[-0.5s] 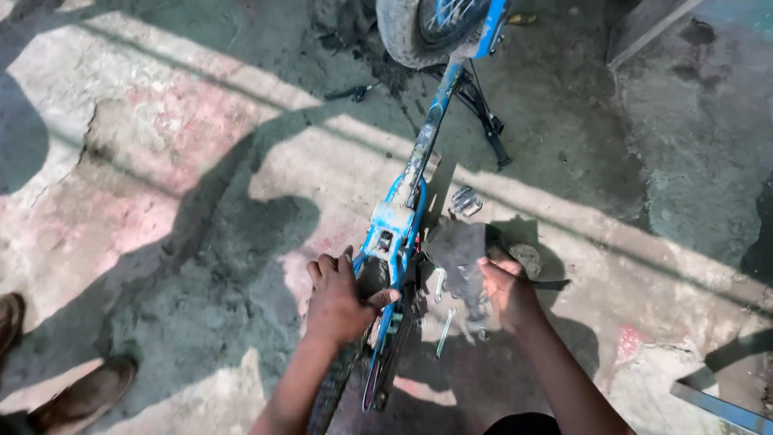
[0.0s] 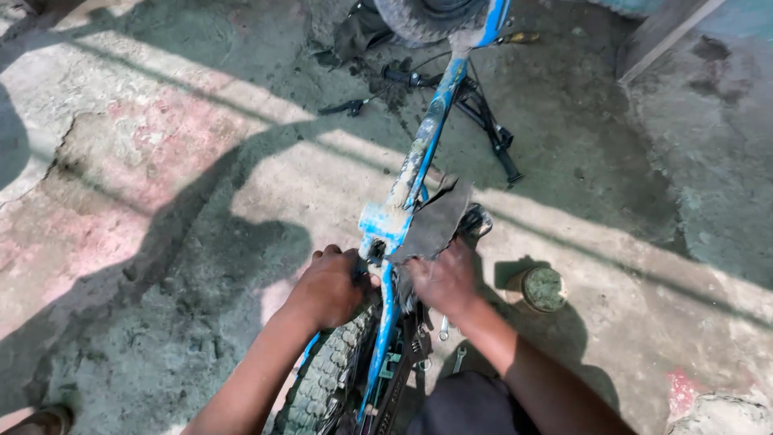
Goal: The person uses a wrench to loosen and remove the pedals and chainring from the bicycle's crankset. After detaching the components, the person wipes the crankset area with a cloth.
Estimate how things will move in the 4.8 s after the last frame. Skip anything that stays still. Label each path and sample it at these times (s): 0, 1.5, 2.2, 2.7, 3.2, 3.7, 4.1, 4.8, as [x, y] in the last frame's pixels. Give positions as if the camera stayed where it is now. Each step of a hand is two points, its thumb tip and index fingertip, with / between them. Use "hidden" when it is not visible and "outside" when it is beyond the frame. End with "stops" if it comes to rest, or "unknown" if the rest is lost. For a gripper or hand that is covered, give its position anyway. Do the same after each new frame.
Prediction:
grey cloth rag: [432, 225] [429, 219] [441, 234] [394, 247] [446, 254] [436, 220] [410, 250] [412, 250]
left hand: [373, 281]/[358, 271] [394, 281]/[360, 257] [377, 287]/[362, 256] [377, 286]/[356, 252] [390, 291]/[361, 256] [391, 292]/[360, 256] [368, 283]/[358, 251] [371, 287]/[361, 255]
right hand: [407, 252]/[416, 250] [416, 249]/[427, 246] [479, 198]/[470, 195] [408, 217]/[410, 229] [450, 218]/[453, 214] [416, 243]/[408, 226] [419, 221]/[416, 220] [419, 194]/[420, 206]

